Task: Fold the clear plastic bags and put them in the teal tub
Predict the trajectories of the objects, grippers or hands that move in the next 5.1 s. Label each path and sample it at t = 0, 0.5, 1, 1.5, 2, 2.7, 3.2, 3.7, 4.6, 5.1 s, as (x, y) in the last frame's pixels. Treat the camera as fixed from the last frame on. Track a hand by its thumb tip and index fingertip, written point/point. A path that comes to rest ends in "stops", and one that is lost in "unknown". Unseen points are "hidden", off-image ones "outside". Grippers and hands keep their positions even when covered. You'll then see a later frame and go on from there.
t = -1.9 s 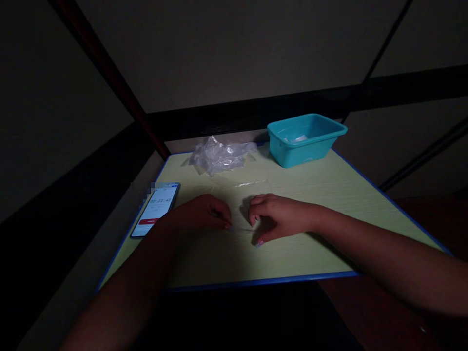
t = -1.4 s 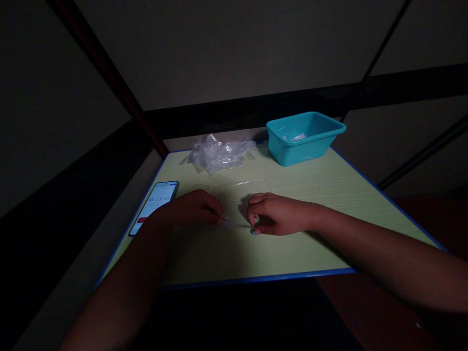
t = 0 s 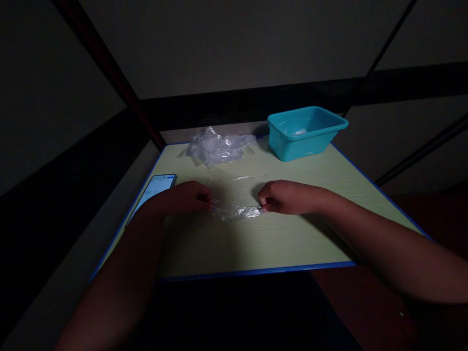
left hand: (209, 208)/(206, 211) (213, 205)/(210, 208) (213, 205)/(210, 207) (216, 205)/(212, 207) (217, 204)/(213, 203) (273, 253)/(262, 208) (231, 199)/(224, 180) (225, 191)/(223, 174) (227, 197)/(228, 178) (231, 193)/(226, 170)
right hand: (264, 211)/(267, 212) (269, 206)/(274, 204) (268, 216)/(273, 212) (265, 207)/(271, 205) (275, 208)/(278, 196) (275, 208)/(277, 192) (276, 208)/(278, 193) (247, 205)/(242, 181) (268, 237)/(266, 201) (280, 250)/(275, 208)

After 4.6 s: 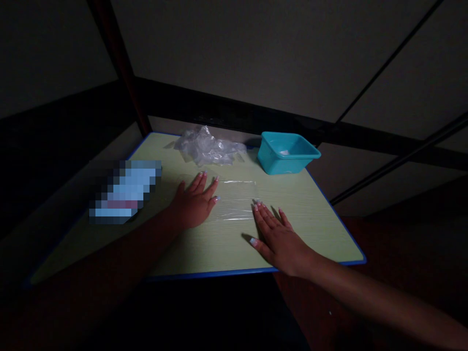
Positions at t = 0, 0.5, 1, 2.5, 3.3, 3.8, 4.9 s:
left hand: (214, 198)/(216, 180) (220, 195)/(217, 173) (202, 173)/(205, 168) (210, 172)/(212, 173) (213, 190)/(218, 176) (211, 196)/(216, 182) (210, 199)/(214, 185)
right hand: (250, 240)/(251, 208) (258, 253)/(259, 215) (250, 188)/(249, 190) (215, 189)/(215, 177) (259, 185)/(260, 183) (255, 191)/(260, 191) (235, 208)/(228, 185)

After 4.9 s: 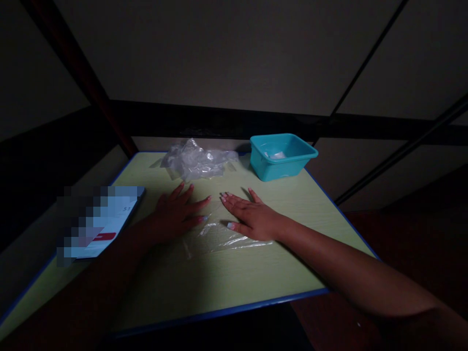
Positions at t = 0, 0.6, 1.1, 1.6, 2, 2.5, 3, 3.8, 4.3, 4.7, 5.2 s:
clear plastic bag: (223, 224) (223, 225) (224, 225) (220, 225) (221, 226) (226, 226) (227, 223) (228, 222) (227, 219) (226, 217) (229, 212)
left hand: (202, 217)/(206, 201) (203, 218)/(204, 199) (202, 212)/(201, 188) (196, 197)/(194, 183) (177, 174)/(192, 177) (210, 213)/(216, 200) (223, 253)/(229, 218) (222, 266)/(229, 221) (211, 237)/(226, 221) (204, 224)/(208, 224) (206, 210)/(205, 217)
right hand: (227, 227)/(219, 200) (241, 220)/(250, 193) (234, 221)/(225, 196) (231, 230)/(219, 203) (247, 272)/(221, 240) (252, 302)/(218, 263) (250, 298)/(219, 262) (250, 300)/(220, 254) (249, 269)/(222, 247) (249, 253)/(228, 234) (251, 219)/(247, 214)

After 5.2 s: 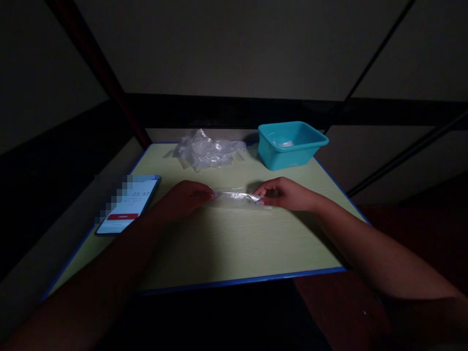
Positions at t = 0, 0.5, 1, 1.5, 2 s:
left hand: (216, 195)/(215, 202) (213, 189)/(208, 200) (211, 189)/(208, 196) (208, 189)/(202, 194) (224, 202)/(232, 186)
right hand: (258, 204)/(254, 200) (259, 184)/(268, 195) (258, 187)/(263, 192) (259, 188)/(263, 190) (263, 182)/(261, 185)

